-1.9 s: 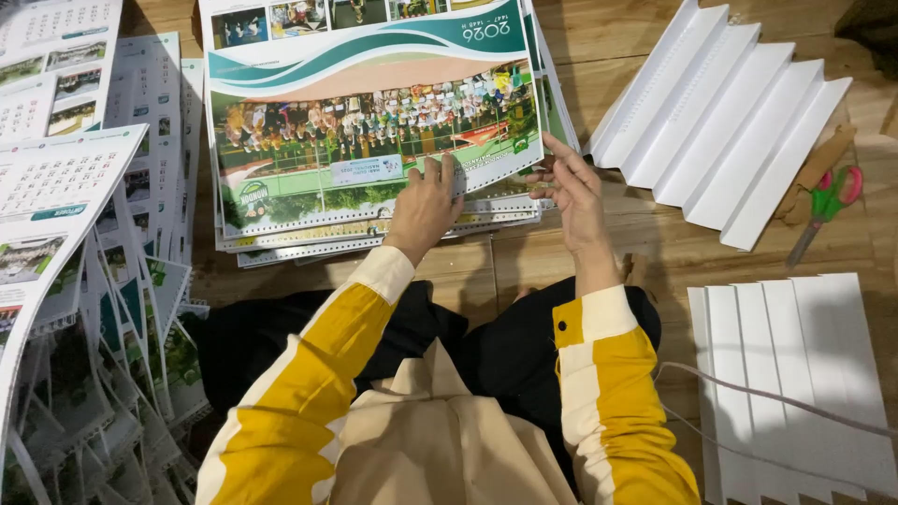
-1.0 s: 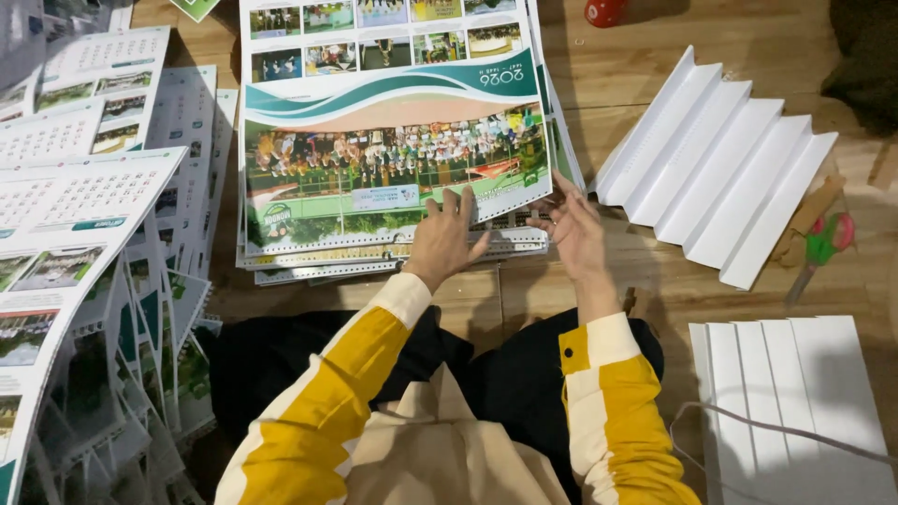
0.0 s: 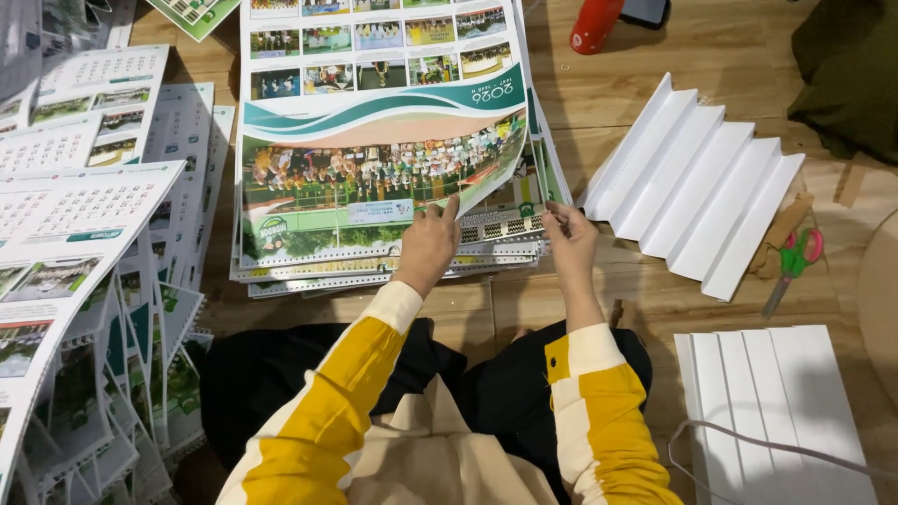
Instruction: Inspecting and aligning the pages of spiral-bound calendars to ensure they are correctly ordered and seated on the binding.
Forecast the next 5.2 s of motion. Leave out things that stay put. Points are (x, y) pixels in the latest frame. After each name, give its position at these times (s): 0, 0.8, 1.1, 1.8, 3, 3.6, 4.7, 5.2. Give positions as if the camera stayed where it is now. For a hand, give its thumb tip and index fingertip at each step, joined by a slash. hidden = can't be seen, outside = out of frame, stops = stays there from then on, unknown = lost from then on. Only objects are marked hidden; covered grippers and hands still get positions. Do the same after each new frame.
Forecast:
2026 wall calendar with group photo: (383, 112) (387, 123) (389, 126) (386, 129) (383, 133) (386, 130) (384, 146) (408, 211)
left hand: (456, 221)/(454, 199) (470, 232)/(457, 202) (474, 239)/(458, 199) (471, 230)/(464, 198) (467, 229)/(462, 201) (470, 231)/(462, 200) (440, 254)/(472, 223) (304, 301)/(274, 279)
right hand: (545, 215)/(547, 203) (552, 209)/(547, 196) (551, 211)/(546, 193) (569, 206)/(565, 194) (493, 219)/(547, 179) (542, 214)/(533, 220) (591, 211)/(545, 203) (539, 268)/(553, 252)

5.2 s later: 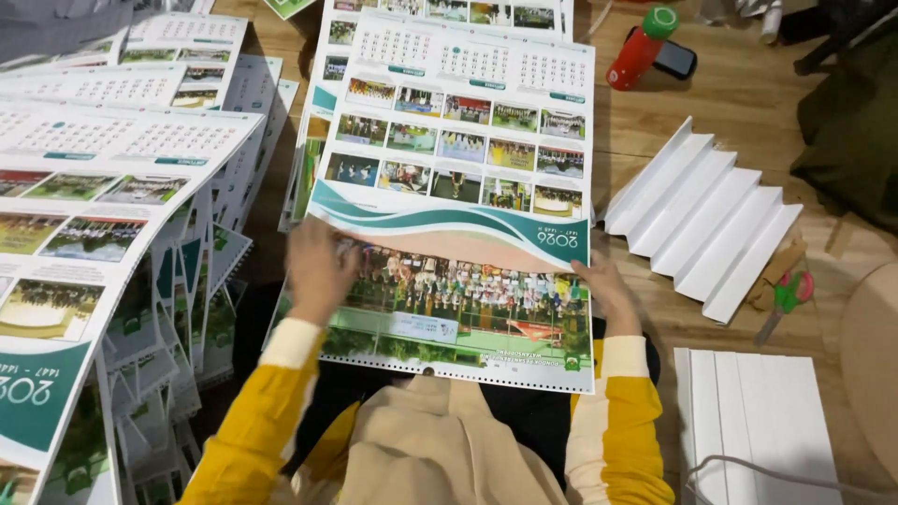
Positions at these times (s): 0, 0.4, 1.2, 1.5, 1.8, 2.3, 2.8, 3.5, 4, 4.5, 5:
2026 wall calendar with group photo: (456, 189) (453, 197) (446, 124) (448, 129) (450, 132) (448, 124) (453, 165) (446, 213) (473, 129) (487, 69) (472, 86)
left hand: (353, 252)/(332, 227) (306, 277)/(292, 250) (466, 205)/(528, 200) (473, 223)/(505, 210) (501, 233)/(499, 210) (476, 162)/(478, 164) (500, 272)/(559, 260) (330, 229)/(317, 223) (331, 173)/(313, 152) (329, 109)/(282, 76) (333, 147)/(297, 125)
right hand: (562, 262)/(573, 251) (570, 295)/(589, 277) (596, 205)/(589, 198) (579, 229)/(577, 242) (572, 219)/(579, 219) (574, 213)/(569, 205) (616, 204)/(574, 205) (539, 233)/(578, 222) (608, 178)/(625, 155) (626, 133)/(654, 108) (582, 184)/(597, 173)

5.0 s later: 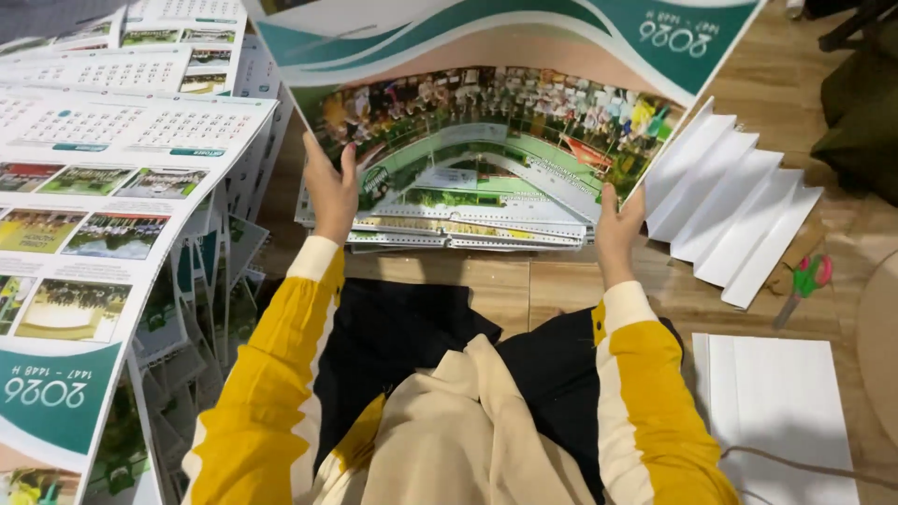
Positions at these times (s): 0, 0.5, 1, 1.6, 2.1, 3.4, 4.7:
2026 wall calendar with group photo: (491, 77) (463, 159) (469, 182) (457, 166) (454, 144) stops
white wire binding coil: hidden hidden hidden hidden (639, 223) (548, 232) (527, 259)
left hand: (347, 145)/(309, 123) (350, 203)/(334, 193) (341, 262)/(318, 224) (331, 256)/(313, 212) (382, 267)/(371, 259) (511, 268)/(500, 225) (508, 257)/(506, 265)
right hand: (608, 182)/(623, 170) (582, 242)/(594, 233) (587, 241)/(602, 235) (579, 259)/(596, 222) (635, 221)/(637, 213) (616, 225)/(612, 221) (557, 252)/(550, 261)

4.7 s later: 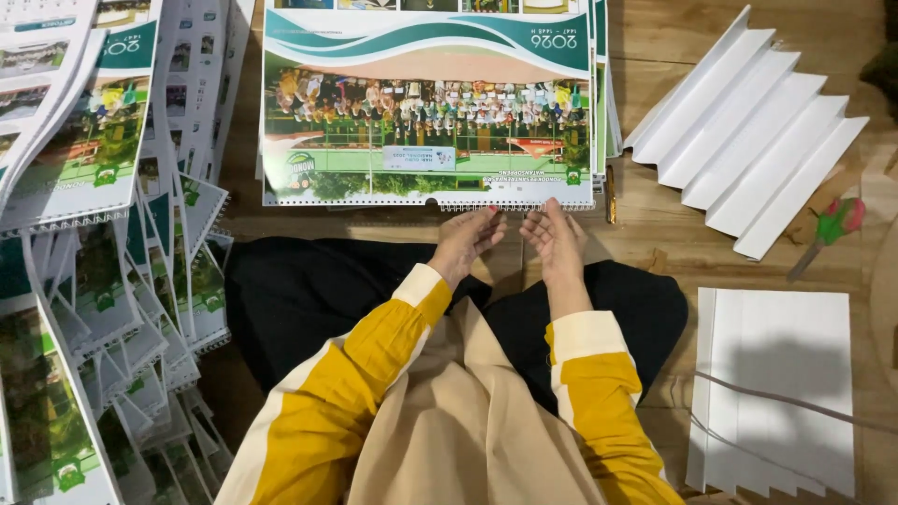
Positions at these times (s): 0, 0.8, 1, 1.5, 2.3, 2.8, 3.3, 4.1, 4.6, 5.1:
2026 wall calendar with group photo: (427, 84) (428, 94) (427, 98) (429, 98) (428, 92) (429, 81) (428, 92) (434, 64) stops
white wire binding coil: hidden hidden hidden hidden hidden hidden hidden hidden (771, 146) (458, 211)
left hand: (493, 207)/(494, 214) (490, 198)/(482, 213) (489, 197)/(482, 213) (480, 200)/(467, 209) (463, 189)/(449, 204) (465, 196)/(457, 208) (475, 194)/(443, 203) (508, 227)/(507, 230) (477, 192)/(481, 200) (437, 253)/(449, 218)
right hand: (550, 200)/(542, 210) (543, 201)/(537, 212) (545, 200)/(541, 213) (548, 202)/(555, 215) (581, 198)/(579, 202) (578, 196)/(587, 200) (576, 197)/(584, 201) (727, 161)/(725, 164) (782, 138)/(776, 137) (484, 209)/(482, 198)

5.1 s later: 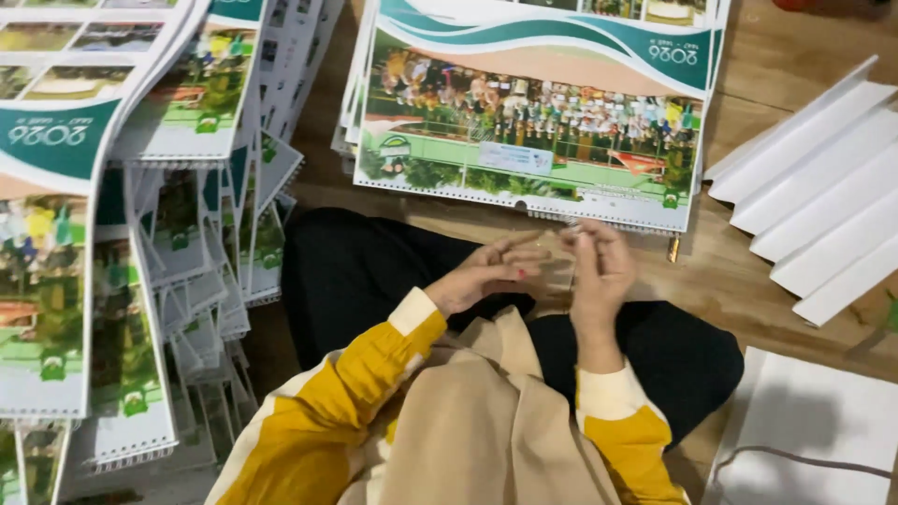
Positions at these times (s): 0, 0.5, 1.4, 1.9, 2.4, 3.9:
2026 wall calendar with group photo: (540, 91) (540, 91) (540, 84) (536, 85) (536, 80) (499, 41)
white wire binding coil: (606, 227) (606, 227) (606, 227) (606, 227) (606, 227) (528, 250)
white wire binding coil: (554, 233) (426, 217) (436, 195) (435, 195) (436, 195) (355, 196)
left hand: (527, 272)/(538, 237) (422, 218)/(424, 206) (413, 184)/(419, 190) (416, 180)/(423, 193) (416, 183)/(413, 187) (453, 202)/(445, 209)
right hand: (582, 236)/(583, 225) (504, 230)/(506, 219) (483, 195)/(479, 204) (485, 194)/(482, 206) (484, 194)/(487, 206) (603, 231)/(604, 236)

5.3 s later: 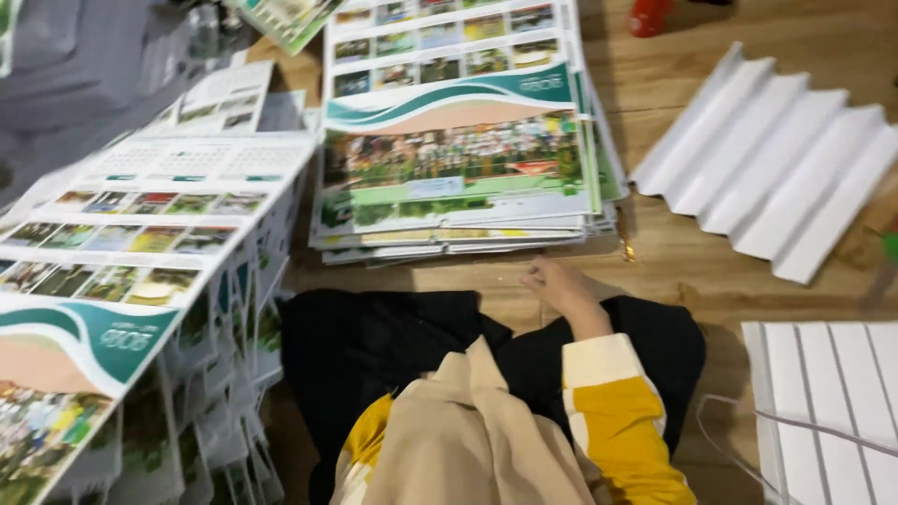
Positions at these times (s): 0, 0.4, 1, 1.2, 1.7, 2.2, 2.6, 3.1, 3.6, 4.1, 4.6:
2026 wall calendar with group photo: (452, 105) (452, 105) (452, 105) (493, 114) (512, 80) (433, 97) (510, 95) (434, 114) (487, 86) (469, 96) (464, 92)
right hand: (523, 277)/(529, 274) (587, 227)/(591, 218) (583, 211)/(587, 206) (587, 213)/(587, 208) (594, 184)/(579, 178) (581, 211)/(592, 203) (586, 187)/(571, 170) (579, 209)/(589, 203) (584, 213)/(589, 190) (593, 204)/(584, 202) (590, 197)/(583, 191)

